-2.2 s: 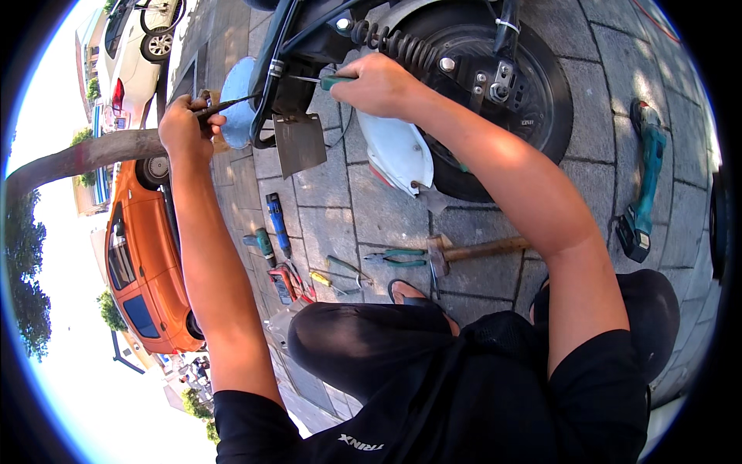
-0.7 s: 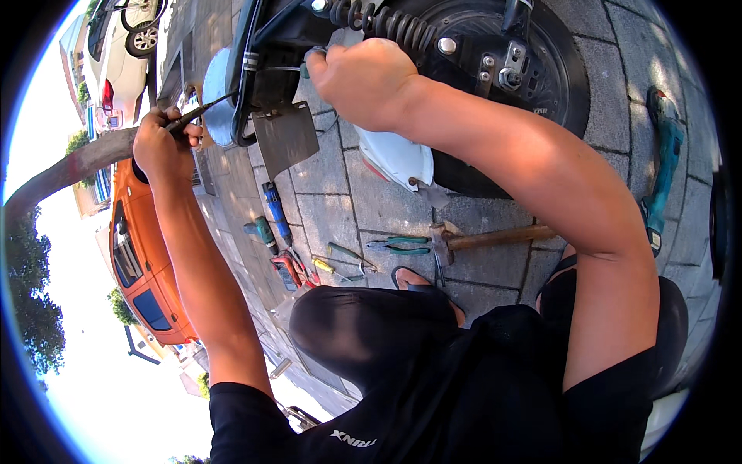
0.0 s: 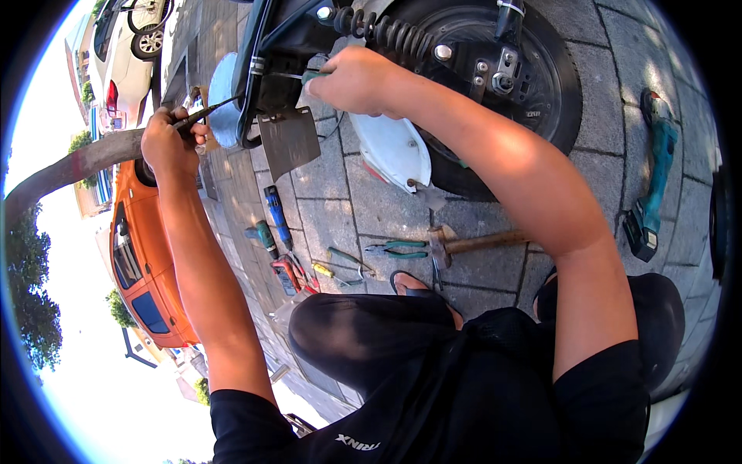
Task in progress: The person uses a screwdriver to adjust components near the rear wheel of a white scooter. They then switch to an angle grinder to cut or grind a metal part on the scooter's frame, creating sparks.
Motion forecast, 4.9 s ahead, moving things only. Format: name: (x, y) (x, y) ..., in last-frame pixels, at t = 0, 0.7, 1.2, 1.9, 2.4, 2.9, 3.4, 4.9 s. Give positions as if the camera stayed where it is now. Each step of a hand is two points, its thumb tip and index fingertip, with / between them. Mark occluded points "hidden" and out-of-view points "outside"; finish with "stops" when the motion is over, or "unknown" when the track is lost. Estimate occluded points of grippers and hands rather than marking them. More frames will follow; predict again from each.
left hand: (167, 111)/(181, 109) (168, 120)/(179, 116) (172, 121)/(185, 116) (172, 128)/(182, 123) (173, 125)/(184, 121) (173, 125)/(185, 121) (176, 127)/(183, 122) (176, 121)/(188, 117)
right hand: (319, 92)/(327, 90) (339, 94)/(337, 82) (311, 91)/(313, 93) (343, 110)/(335, 84) (311, 88)/(315, 98) (319, 89)/(339, 90) (330, 95)/(329, 81) (320, 78)/(328, 91)

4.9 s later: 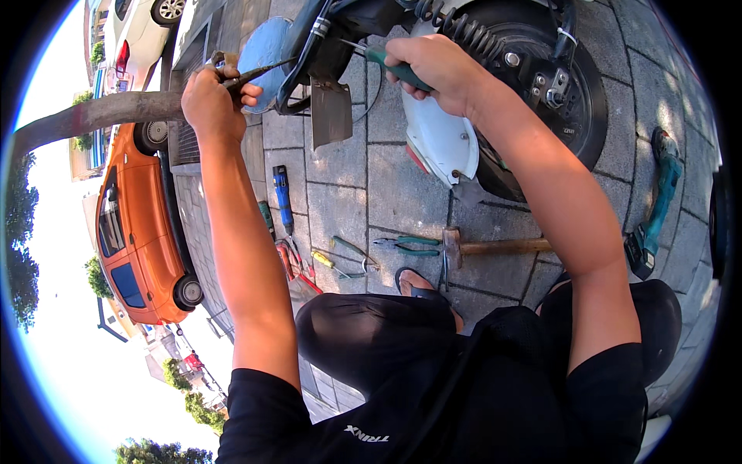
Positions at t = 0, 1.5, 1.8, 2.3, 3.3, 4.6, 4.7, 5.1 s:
green-handled screwdriver: (380, 58) (368, 57) (368, 52) (379, 61) (384, 63) (376, 53) (375, 58) (405, 62)
left hand: (214, 72)/(227, 71) (211, 86)/(218, 81) (210, 80)/(217, 78) (211, 80)/(218, 77) (210, 80)/(221, 79) (216, 73)/(227, 71) (217, 75)/(226, 69) (226, 76)/(226, 69)
right hand: (387, 59)/(390, 73) (395, 82)/(394, 66) (377, 60)/(382, 70) (380, 60)/(380, 76) (383, 58)/(379, 75) (381, 61)/(389, 69) (384, 61)/(390, 74) (410, 64)/(413, 77)

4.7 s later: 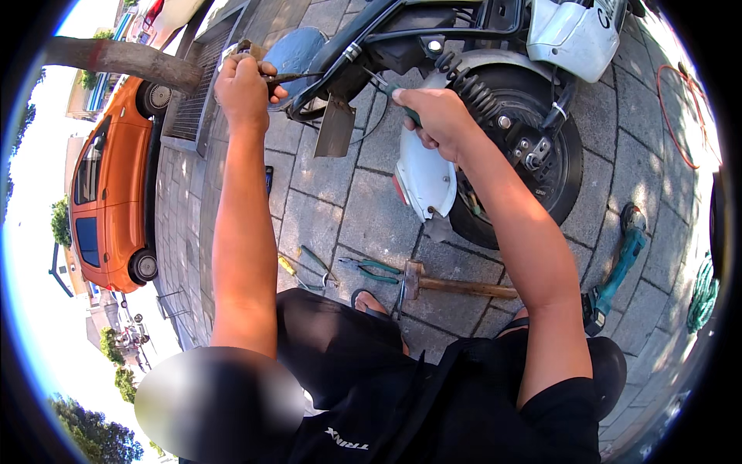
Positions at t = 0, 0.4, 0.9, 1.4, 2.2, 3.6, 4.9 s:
green-handled screwdriver: (392, 92) (416, 102) (429, 106) (432, 105) (407, 47) (324, 47) (326, 40)
left hand: (253, 61)/(262, 59) (262, 65)/(264, 59) (265, 72)/(262, 67) (266, 72)/(263, 65) (260, 62)/(257, 58) (260, 68)/(258, 64) (256, 66)/(256, 62)
right hand: (399, 96)/(400, 109) (420, 105)/(419, 116) (432, 110)/(430, 122) (434, 108)/(433, 121) (405, 56)/(418, 36) (325, 43)/(342, 37) (324, 28)/(332, 21)

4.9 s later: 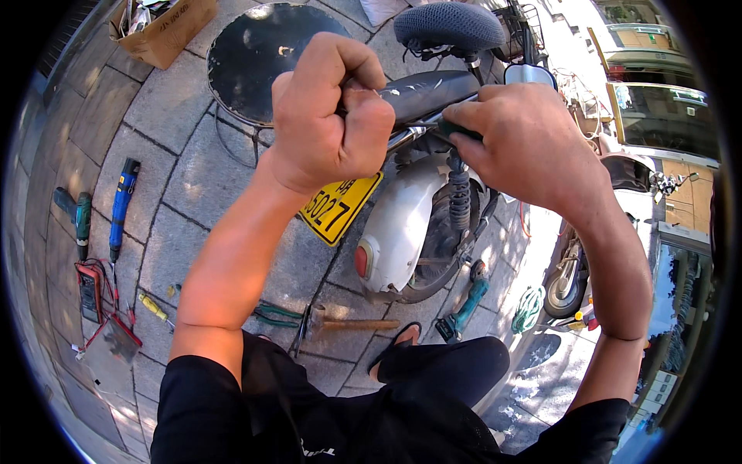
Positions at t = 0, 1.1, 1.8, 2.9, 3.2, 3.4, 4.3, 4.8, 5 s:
green-handled screwdriver: (449, 128) hidden hidden hidden (338, 333) (335, 334) (358, 352) stops
long-nose locking pliers: hidden hidden (292, 101) (347, 130) (337, 126) (303, 109) (315, 94) (283, 99) (287, 98)
teal cordless angle grinder: (470, 302) (470, 302) (470, 302) (470, 302) (470, 302) (470, 302) (465, 299) (463, 297) (485, 287)
left hand: (364, 82)/(371, 76) (360, 94)/(366, 90) (270, 53)/(281, 50) (353, 89)/(335, 59) (351, 95)/(335, 75) (332, 77)/(323, 86) (333, 75)/(332, 74) (308, 75)/(315, 76) (315, 75)/(319, 79)
right hand: (474, 130)/(475, 123) (465, 93)/(474, 92) (431, 79)/(424, 53) (360, 342)/(353, 332) (356, 350)/(350, 336) (355, 346)/(348, 333) (466, 292)/(457, 300) (482, 285)/(467, 290) (504, 285)/(489, 282)

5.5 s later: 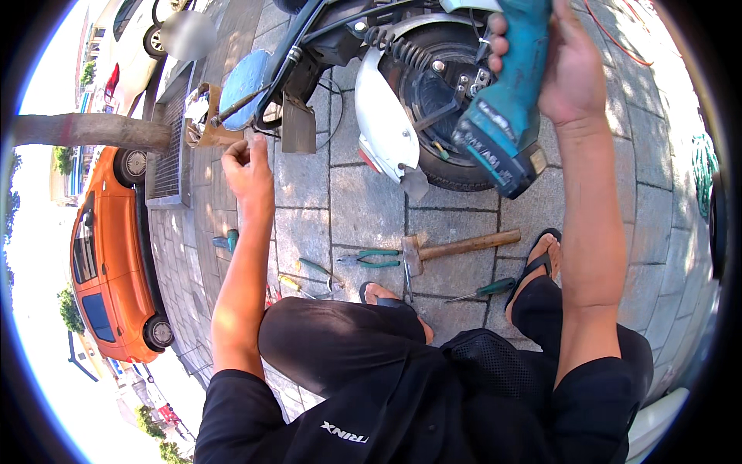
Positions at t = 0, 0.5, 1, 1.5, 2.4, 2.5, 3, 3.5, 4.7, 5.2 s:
teal cordless angle grinder: (522, 58) (345, 165) (359, 148) (346, 135) (327, 129) stops
left hand: (260, 133)/(250, 137) (372, 219)/(372, 205) (373, 209)/(362, 205) (361, 213)/(323, 183) (337, 193)/(301, 170) (337, 194)/(300, 171) (338, 192)/(301, 169) (334, 190)/(301, 167) (327, 192)/(298, 170) (327, 193)/(298, 169)
right hand: outside (372, 110)/(334, 143) (350, 125)/(345, 140) (325, 141)/(330, 141) (308, 130)/(311, 133) stops

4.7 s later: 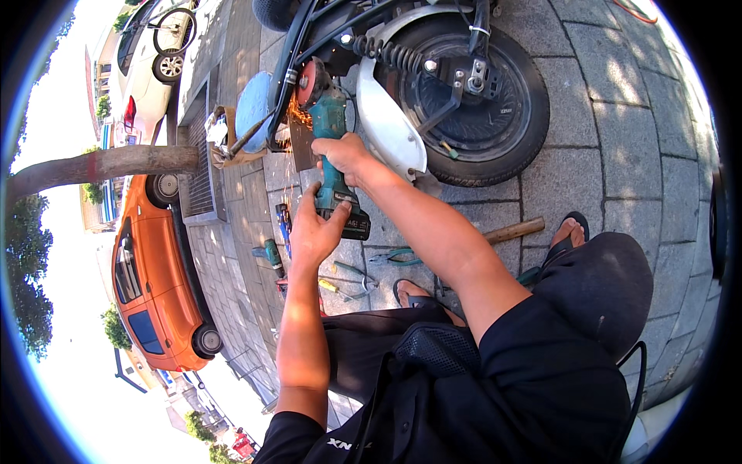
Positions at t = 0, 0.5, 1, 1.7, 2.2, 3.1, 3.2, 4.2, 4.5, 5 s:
left hand: (343, 206)/(314, 187) (344, 206)/(315, 187) (348, 207)/(317, 188) (359, 198)/(331, 180) (358, 200)/(330, 181) (353, 204)/(326, 184) (353, 205)/(325, 184) (349, 209)/(322, 187) (351, 215)/(322, 194) (344, 213)/(314, 193)
right hand: (313, 149)/(316, 150) (313, 147)/(317, 149) (317, 147)/(321, 150) (335, 135)/(337, 137) (331, 140)/(334, 142) (326, 146)/(329, 148) (326, 147)/(329, 149) (320, 150)/(326, 153) (323, 156)/(327, 156) (313, 154)/(317, 155)

